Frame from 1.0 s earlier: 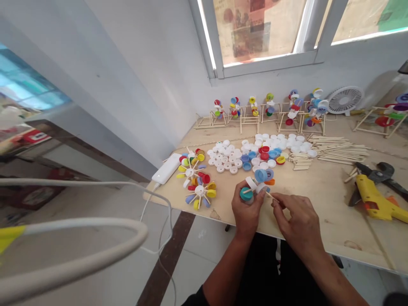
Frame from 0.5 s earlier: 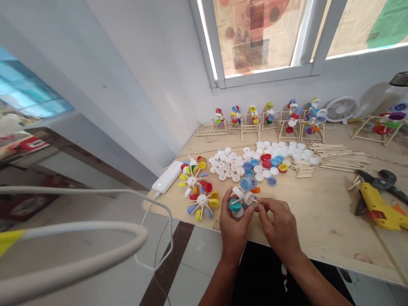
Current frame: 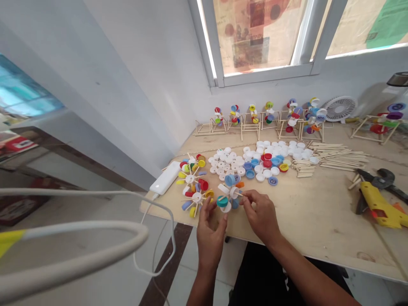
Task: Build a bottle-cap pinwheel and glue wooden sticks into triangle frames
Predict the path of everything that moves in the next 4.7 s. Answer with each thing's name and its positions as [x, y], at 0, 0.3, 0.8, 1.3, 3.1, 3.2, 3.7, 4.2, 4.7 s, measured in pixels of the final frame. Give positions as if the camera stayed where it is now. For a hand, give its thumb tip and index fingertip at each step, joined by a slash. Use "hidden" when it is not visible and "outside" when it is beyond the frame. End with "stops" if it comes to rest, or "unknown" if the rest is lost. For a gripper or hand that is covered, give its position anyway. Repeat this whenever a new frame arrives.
white, blue and teal bottle-cap pinwheel: [229, 193] [222, 191] [220, 192] [218, 190] [224, 193] stops
left hand: [225, 214]/[209, 198] [221, 210]/[208, 195] [219, 209]/[215, 195] [224, 206]/[207, 191] [315, 186]/[317, 164] [298, 172]/[301, 155] [337, 188]/[337, 185] [345, 181]/[340, 182] [342, 176]/[340, 178]
right hand: [244, 198]/[240, 198] [235, 194]/[231, 194] [234, 193]/[229, 194] [235, 192]/[230, 191] [311, 199]/[298, 174] [310, 202]/[302, 173] [398, 184]/[395, 185] [390, 195]/[395, 200] [391, 195]/[394, 201]

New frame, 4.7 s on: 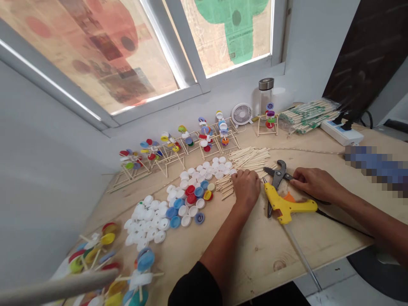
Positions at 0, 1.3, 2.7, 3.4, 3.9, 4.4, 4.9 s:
wooden stick: hidden [274, 152] [268, 153] hidden hidden hidden [257, 162]
left hand: [258, 179]/[258, 181] [260, 168]/[263, 171] [227, 225]/[229, 212] [220, 243]/[224, 230] [217, 246]/[221, 233] [213, 242]/[219, 231] [207, 239]/[208, 230]
right hand: [292, 181]/[296, 183] [273, 157]/[275, 168] [268, 154]/[273, 152] [251, 162]/[250, 161] [250, 157]/[250, 159] [239, 158]/[243, 159] [213, 225]/[221, 221]

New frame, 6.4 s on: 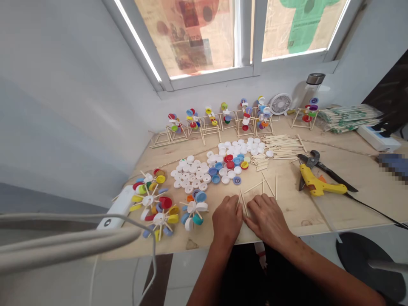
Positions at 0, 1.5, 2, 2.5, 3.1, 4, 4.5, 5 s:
left hand: [238, 206]/[241, 200] [238, 214]/[238, 207] [238, 215]/[239, 208] [232, 214]/[241, 200] [236, 214]/[251, 200] [235, 213]/[250, 199] [241, 212]/[248, 201] [242, 212]/[248, 199]
right hand: [247, 214]/[250, 213] [259, 211]/[257, 207] [261, 209]/[258, 208] [265, 207]/[260, 207] [268, 202]/[264, 202] [285, 152]/[286, 155] [297, 137]/[299, 136] [297, 138]/[299, 137]

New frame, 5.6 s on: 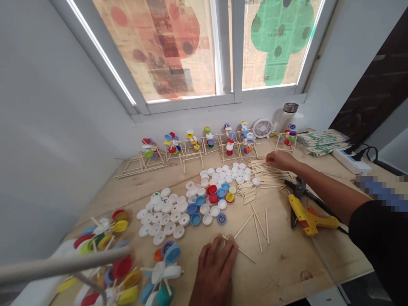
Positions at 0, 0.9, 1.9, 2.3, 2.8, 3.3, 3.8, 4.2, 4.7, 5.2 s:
wooden stick: hidden hidden hidden hidden hidden hidden [286, 168] [255, 209] [253, 305] [230, 285]
left hand: [227, 267]/[238, 247] [224, 267]/[237, 249] [222, 270]/[237, 251] [224, 269]/[238, 250] [226, 274]/[240, 249] [226, 277]/[241, 250] [224, 277]/[241, 252] [221, 275]/[239, 253] outside/[218, 287] outside/[229, 288]
right hand: [268, 165]/[268, 161] [283, 167]/[284, 164] [267, 165]/[268, 163] [263, 168]/[264, 164] [270, 163]/[270, 164] [274, 168]/[277, 167] [281, 166]/[283, 169] [265, 200]/[263, 201] [253, 274]/[247, 285] [242, 278]/[229, 276]

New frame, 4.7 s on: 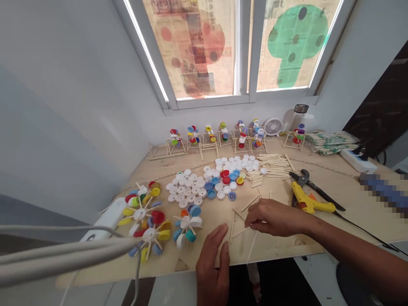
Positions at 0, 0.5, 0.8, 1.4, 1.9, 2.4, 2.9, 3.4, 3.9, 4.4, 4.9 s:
wooden stick: [252, 244] [236, 234] [233, 227] [235, 226] [238, 235] [248, 245] [244, 242] [244, 237] [250, 238] [253, 243] [251, 244]
wooden stick: [240, 216] [244, 219] [245, 221] [244, 225] [242, 222] [244, 219] stops
left hand: [224, 247]/[228, 229] [233, 245]/[235, 236] [234, 241]/[233, 233] [240, 239]/[238, 230] [243, 242]/[237, 230] [253, 249]/[247, 237] [247, 241]/[248, 233] [247, 234]/[249, 227] [255, 247]/[257, 244] [253, 263]/[259, 251] [251, 265]/[257, 253]
right hand: [254, 225]/[249, 233] [246, 226]/[236, 225] [254, 225]/[248, 218] [248, 240]/[249, 245] [248, 234]/[247, 240] [258, 210]/[257, 213] [273, 178]/[273, 178] [262, 195]/[257, 194] [248, 224]/[250, 235] [257, 236]/[264, 252] [257, 238]/[262, 249]

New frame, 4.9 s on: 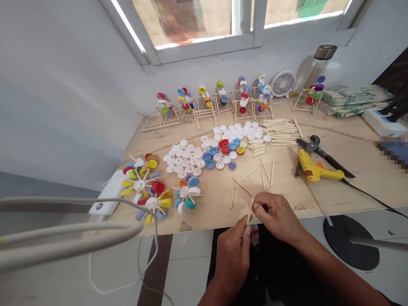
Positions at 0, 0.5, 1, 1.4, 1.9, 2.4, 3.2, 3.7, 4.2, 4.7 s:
wooden stick: [250, 212] [250, 210] [236, 218] [238, 217] [244, 227] [255, 239] [250, 235] [256, 237] [235, 222] [229, 209]
left hand: [249, 230]/[255, 219] [248, 226]/[254, 214] [235, 210]/[242, 212] [243, 220]/[250, 216] [249, 231]/[251, 229] [258, 243]/[264, 239] [254, 241]/[260, 237] [260, 253]/[272, 245] [234, 215]/[238, 206] [232, 210]/[235, 205]
right hand: [256, 207]/[261, 217] [256, 203]/[255, 213] [259, 226]/[253, 233] [252, 230]/[247, 239] [252, 241]/[256, 253] [258, 245]/[265, 258] [257, 251]/[255, 261] [256, 256]/[261, 263] [273, 244]/[268, 241] [308, 250]/[300, 244]

